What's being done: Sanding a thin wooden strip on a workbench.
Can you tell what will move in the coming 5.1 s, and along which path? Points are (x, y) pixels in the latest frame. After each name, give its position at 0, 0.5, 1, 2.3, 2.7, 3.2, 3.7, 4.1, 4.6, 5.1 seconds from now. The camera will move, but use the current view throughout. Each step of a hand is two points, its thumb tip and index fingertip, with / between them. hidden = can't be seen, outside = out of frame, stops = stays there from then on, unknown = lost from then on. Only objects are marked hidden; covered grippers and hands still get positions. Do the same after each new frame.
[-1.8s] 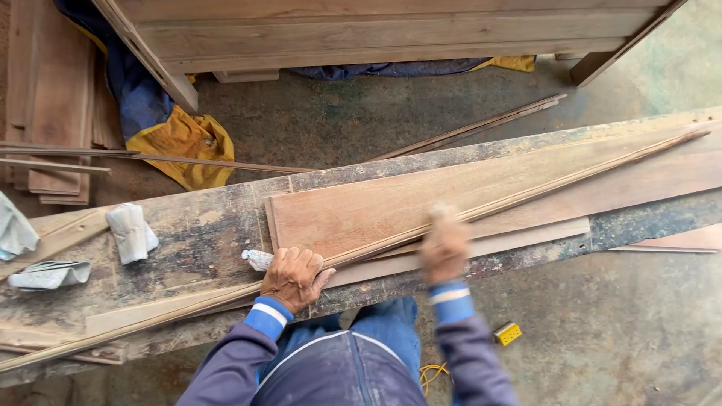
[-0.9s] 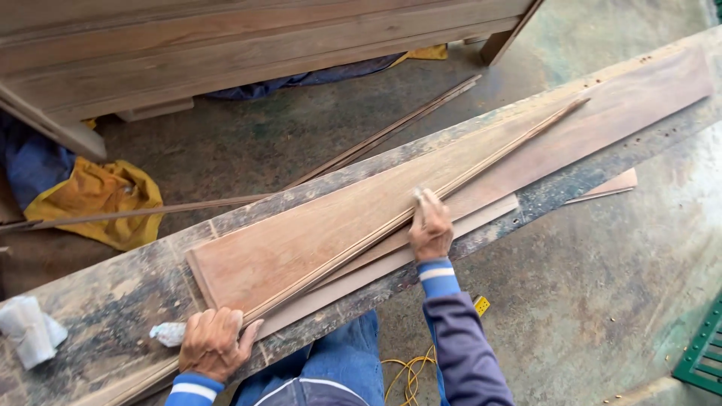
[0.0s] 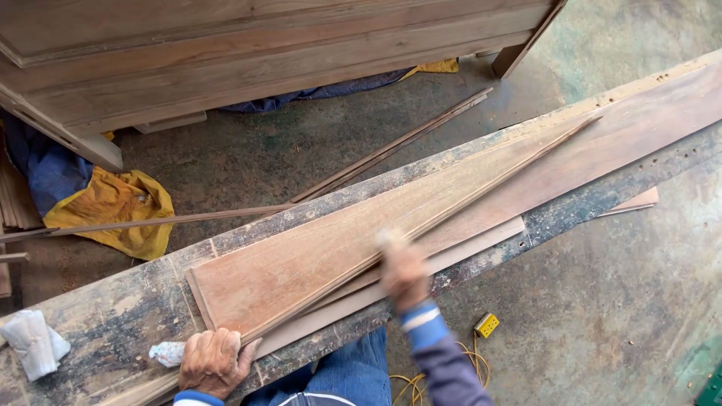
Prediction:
long thin wooden strip: (288, 310) (277, 318) (272, 319) (290, 314) (325, 290) (352, 273) (354, 278) (353, 275) stops
folded sandpaper pad: (389, 241) (343, 270) (334, 268) (400, 233) (377, 257) (427, 226) (464, 203) (529, 181) (514, 180) (506, 180)
small white wrapped bottle: (169, 353) (173, 350) (170, 353) (189, 343) (286, 287) (288, 288) (288, 292) (286, 292) (284, 289) (279, 290)
left hand: (256, 343)/(236, 343) (261, 337)/(237, 341) (259, 339)/(236, 341) (285, 327)/(258, 315) (361, 277)/(341, 278) (358, 278)/(338, 283) (358, 283)/(338, 283) (357, 282)/(336, 285) (354, 283)/(334, 283) (349, 282)/(330, 285)
right hand: (389, 247)/(384, 240) (352, 280)/(334, 268) (342, 279)/(325, 267) (399, 245)/(398, 228) (381, 266)/(374, 250) (438, 225)/(430, 212) (469, 204)/(457, 197) (547, 171)/(539, 177) (510, 167)/(516, 169) (505, 167)/(508, 169)

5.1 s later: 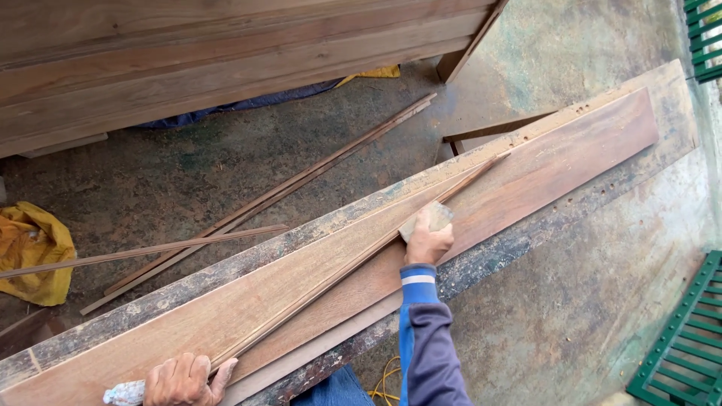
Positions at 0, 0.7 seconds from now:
folded sandpaper pad: (425, 223) (431, 210)

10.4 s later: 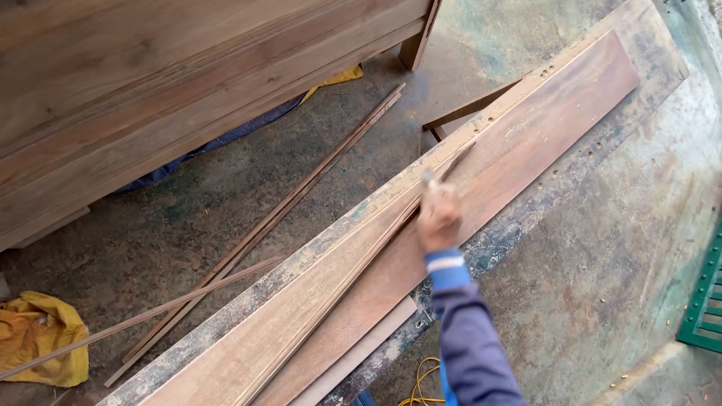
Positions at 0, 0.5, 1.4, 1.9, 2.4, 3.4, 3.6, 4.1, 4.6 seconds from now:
long thin wooden strip: hidden hidden outside outside outside (237, 404) (239, 401) (240, 402) outside
folded sandpaper pad: (430, 180) (441, 175) (319, 327) (402, 252) (393, 250) (381, 256) (411, 219) (404, 231) (368, 272)
right hand: (426, 189)/(427, 192) (436, 187)/(436, 186) (324, 322)/(320, 313) (402, 240)/(401, 243) (388, 240)/(397, 234) (383, 240)/(392, 233) (404, 215)/(410, 209) (393, 235)/(403, 224) (367, 265)/(377, 258)

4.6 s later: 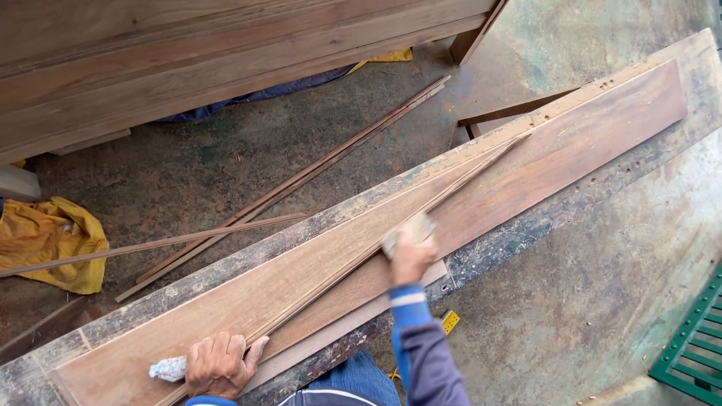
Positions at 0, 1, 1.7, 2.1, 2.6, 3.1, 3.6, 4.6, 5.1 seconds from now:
folded sandpaper pad: (408, 235) (328, 288) (359, 263) (341, 280) (386, 246) (417, 219) (444, 199) (406, 232) (401, 234)
right hand: (409, 228)/(418, 223) (334, 276)/(344, 270) (351, 264)/(359, 266) (342, 271)/(351, 271) (377, 248)/(387, 244) (407, 219)/(417, 216) (438, 201)/(446, 194) (409, 219)/(415, 215) (407, 221)/(412, 216)

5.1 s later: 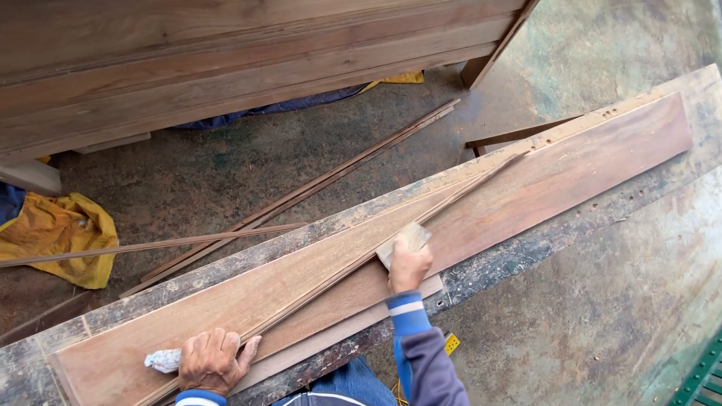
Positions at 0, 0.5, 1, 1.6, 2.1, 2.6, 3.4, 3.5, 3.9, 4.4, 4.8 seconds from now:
long thin wooden strip: (261, 327) (260, 328) (258, 328) (253, 333) (253, 333) (259, 330) (260, 327) (260, 328) (253, 333) (247, 339) (236, 355)
folded sandpaper pad: (403, 245) (419, 230) (436, 212) (359, 249) (384, 238) (420, 210) (399, 226) (443, 189) (349, 261) (282, 318) (351, 259)
small white wrapped bottle: (165, 360) (161, 362) (162, 360) (160, 364) (155, 367) (162, 363) (164, 360) (163, 361) (155, 368) (154, 372) (133, 399)
left hand: (256, 339)/(232, 349) (254, 338)/(233, 344) (254, 338)/(230, 345) (253, 341)/(228, 349) (253, 341)/(227, 351) (256, 338)/(231, 348) (257, 338)/(233, 346) (256, 339)/(232, 345) (250, 341)/(225, 352) (252, 345)/(225, 357) (235, 371)/(201, 370)
right hand: (409, 232)/(414, 228) (426, 214)/(430, 212) (429, 207)/(441, 202) (371, 255)/(366, 238) (383, 255)/(380, 235) (409, 227)/(409, 212) (402, 229)/(400, 216) (437, 199)/(437, 191) (366, 260)/(363, 245) (302, 316)/(295, 302) (356, 270)/(352, 254)

